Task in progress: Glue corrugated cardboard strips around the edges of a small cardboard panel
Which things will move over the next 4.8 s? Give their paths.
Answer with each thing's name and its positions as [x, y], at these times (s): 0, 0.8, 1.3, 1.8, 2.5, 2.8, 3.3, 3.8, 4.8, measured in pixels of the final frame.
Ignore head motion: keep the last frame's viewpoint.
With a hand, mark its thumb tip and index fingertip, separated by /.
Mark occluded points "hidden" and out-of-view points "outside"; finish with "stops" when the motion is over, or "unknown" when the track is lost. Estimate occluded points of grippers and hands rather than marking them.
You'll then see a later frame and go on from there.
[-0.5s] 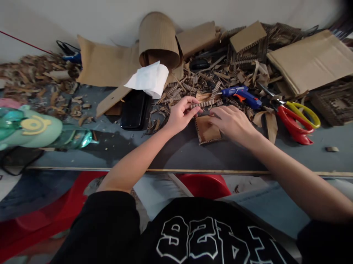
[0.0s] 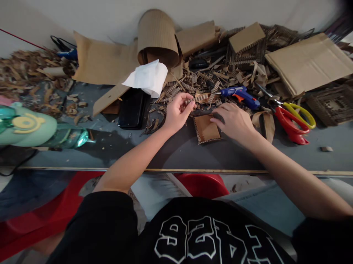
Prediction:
blue hot glue gun: [240, 95] [240, 95] [240, 95] [240, 95] [240, 95] [238, 92] [245, 81] [253, 73] [258, 72]
narrow corrugated cardboard strip: [191, 102] [194, 110] [200, 115] [200, 114] hidden hidden hidden hidden hidden
left hand: [196, 102]/[192, 99] [202, 110]/[204, 107] [206, 116]/[206, 115] [205, 114]/[206, 114] [194, 102]/[195, 94] [199, 109]/[195, 86] [203, 119]/[197, 86] [205, 119]/[198, 86] [205, 118]/[198, 88]
right hand: [212, 117]/[214, 115] [218, 107]/[217, 109] [204, 113]/[207, 116] [205, 114]/[207, 116] [231, 96]/[244, 86] [237, 98]/[246, 98] [240, 94]/[250, 82] [246, 89]/[251, 84] [249, 85]/[254, 83]

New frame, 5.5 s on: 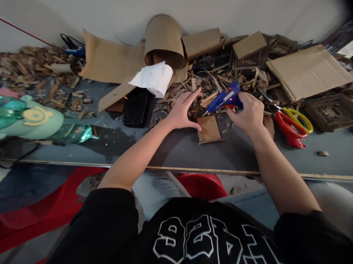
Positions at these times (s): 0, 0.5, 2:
right hand: [226, 109]/[230, 101] [225, 109]/[224, 101] [229, 106]/[222, 94]

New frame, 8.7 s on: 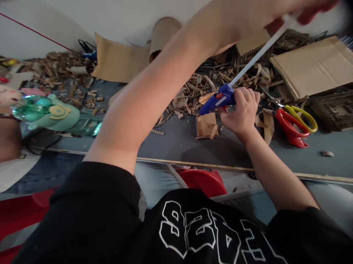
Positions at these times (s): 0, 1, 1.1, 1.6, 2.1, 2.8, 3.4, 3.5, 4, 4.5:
blue hot glue gun: [220, 99] [218, 106] [218, 105] [223, 98] [221, 98] [219, 100] [220, 102] [221, 102] [241, 82] [239, 83]
long translucent glue stick: hidden [266, 38] [269, 39] [271, 42] [268, 40] [263, 38] [259, 37] [254, 35] [289, 61] [293, 63]
right hand: [218, 106]/[226, 96] [213, 113]/[222, 105] [212, 114]/[221, 105] [217, 109]/[227, 104] [219, 109]/[226, 105] [214, 108]/[223, 102] [213, 109]/[222, 101] [212, 109]/[221, 102] [228, 95]/[237, 89] [230, 96]/[239, 90]

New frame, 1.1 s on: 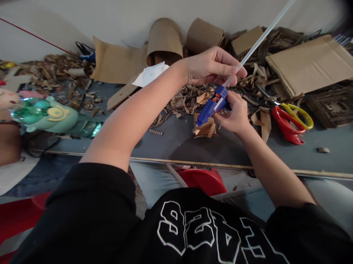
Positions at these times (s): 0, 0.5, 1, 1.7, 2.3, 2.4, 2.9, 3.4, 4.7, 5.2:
blue hot glue gun: [215, 104] [220, 97] [218, 97] [216, 99] [217, 101] [218, 102] [237, 81] [236, 82] [236, 87] [221, 97]
long translucent glue stick: [261, 38] [265, 41] [261, 39] [257, 37] [253, 36] [248, 35] [284, 60] [287, 61] [284, 67] [270, 50]
left hand: [242, 70]/[245, 75] [234, 77]/[237, 75] unknown
right hand: [210, 113]/[218, 104] [214, 108]/[224, 103] [216, 108]/[224, 104] [211, 108]/[221, 101] [210, 108]/[219, 100] [209, 108]/[218, 101] [225, 94]/[233, 88] [227, 95]/[236, 89] [227, 98]/[234, 93] [221, 107]/[223, 99]

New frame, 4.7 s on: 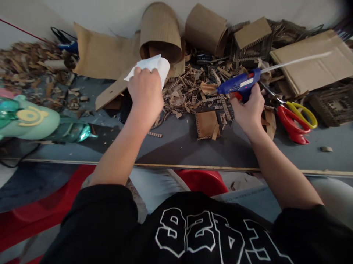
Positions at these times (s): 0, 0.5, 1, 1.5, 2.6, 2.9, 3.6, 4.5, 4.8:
blue hot glue gun: [241, 84] [224, 94] [221, 96] [220, 98] [223, 95] [224, 95] [229, 93] [236, 90] [237, 90]
long translucent glue stick: [295, 62] [281, 43] [273, 49] [284, 39] [281, 41] [281, 40] [279, 42] [281, 42] [282, 40]
left hand: [160, 93]/[160, 81] [203, 120]/[181, 119] stops
right hand: [231, 96]/[239, 90] [224, 105]/[226, 97] [223, 107]/[222, 98] [226, 108]/[223, 99] [230, 106]/[227, 99] [232, 105]/[228, 99] [238, 105]/[236, 99] [241, 102]/[245, 97] [242, 101]/[247, 97]

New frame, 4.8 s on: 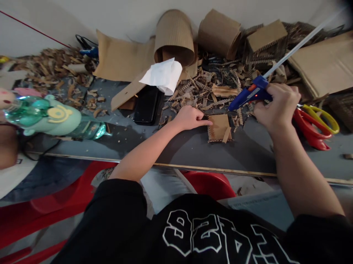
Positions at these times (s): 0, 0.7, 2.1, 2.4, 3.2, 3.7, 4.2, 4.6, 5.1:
blue hot glue gun: [251, 92] [250, 94] [235, 97] [235, 98] [237, 97] [238, 96] [241, 95] [243, 95] [247, 92]
long translucent glue stick: [302, 43] [300, 43] [297, 42] [293, 45] [293, 45] [291, 44] [292, 44] [289, 45] [294, 45]
right hand: [256, 104]/[261, 100] [258, 104]/[264, 101] [240, 105]/[240, 96] [242, 107]/[239, 98] [247, 108]/[240, 99] [248, 106]/[242, 97] [249, 105]/[245, 98] [251, 105]/[248, 96] [252, 106]/[255, 93]

